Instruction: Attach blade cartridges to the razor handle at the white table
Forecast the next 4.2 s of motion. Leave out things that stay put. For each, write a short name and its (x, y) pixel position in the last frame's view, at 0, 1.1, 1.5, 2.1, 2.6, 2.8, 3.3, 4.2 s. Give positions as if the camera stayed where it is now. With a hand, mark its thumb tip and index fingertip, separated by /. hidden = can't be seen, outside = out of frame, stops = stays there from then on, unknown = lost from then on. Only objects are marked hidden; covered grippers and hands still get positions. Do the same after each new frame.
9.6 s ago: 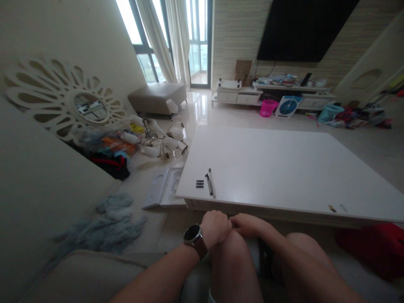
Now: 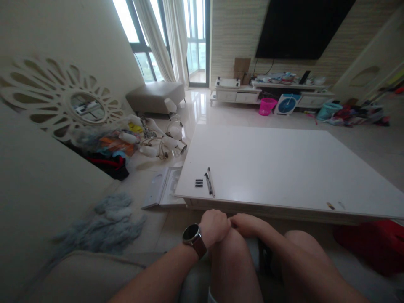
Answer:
left hand: (229, 220)/(221, 225) (230, 220)/(223, 225) (234, 220)/(229, 224) (237, 220)/(233, 223) (232, 219)/(229, 222) (228, 218)/(225, 222) stops

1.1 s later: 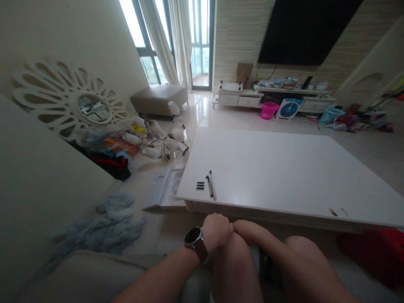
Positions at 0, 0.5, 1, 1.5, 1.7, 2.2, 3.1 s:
left hand: (231, 224)/(224, 229) (235, 224)/(230, 228) (238, 224)/(234, 227) (233, 223)/(230, 226) (229, 222)/(225, 226) stops

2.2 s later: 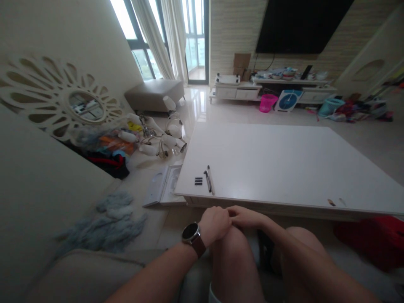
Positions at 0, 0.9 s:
right hand: (227, 224)/(225, 224) (231, 225)/(236, 229)

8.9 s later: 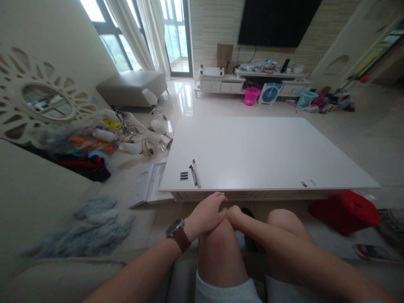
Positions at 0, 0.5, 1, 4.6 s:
left hand: (226, 209)/(229, 203) (226, 217)/(222, 221) (225, 218)/(220, 221) (231, 223)/(231, 220)

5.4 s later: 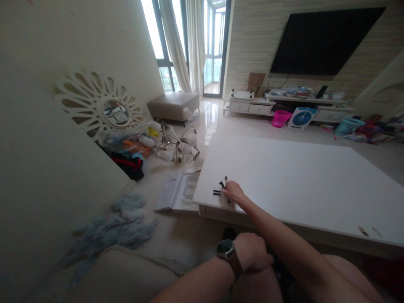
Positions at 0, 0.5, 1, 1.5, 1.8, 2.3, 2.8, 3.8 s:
black and silver razor handle: (225, 192) (228, 188) (265, 206) (264, 211) (256, 202) (257, 204) (257, 207) (260, 211)
small dark blade cartridge: hidden hidden hidden (274, 206) (265, 189) (274, 189) (271, 192) (271, 194)
left hand: (273, 259)/(262, 253) (267, 249)/(262, 249) (257, 201)/(253, 194) (268, 204)/(265, 203) (261, 200)/(257, 203) (261, 200)/(256, 202) (261, 199)/(255, 202) (265, 203)/(259, 206)
right hand: (225, 190)/(226, 189) (227, 186)/(228, 187) (263, 201)/(264, 203) (267, 212)/(264, 208) (264, 196)/(259, 185) (270, 191)/(264, 188) (272, 191)/(272, 188) (273, 193)/(273, 193)

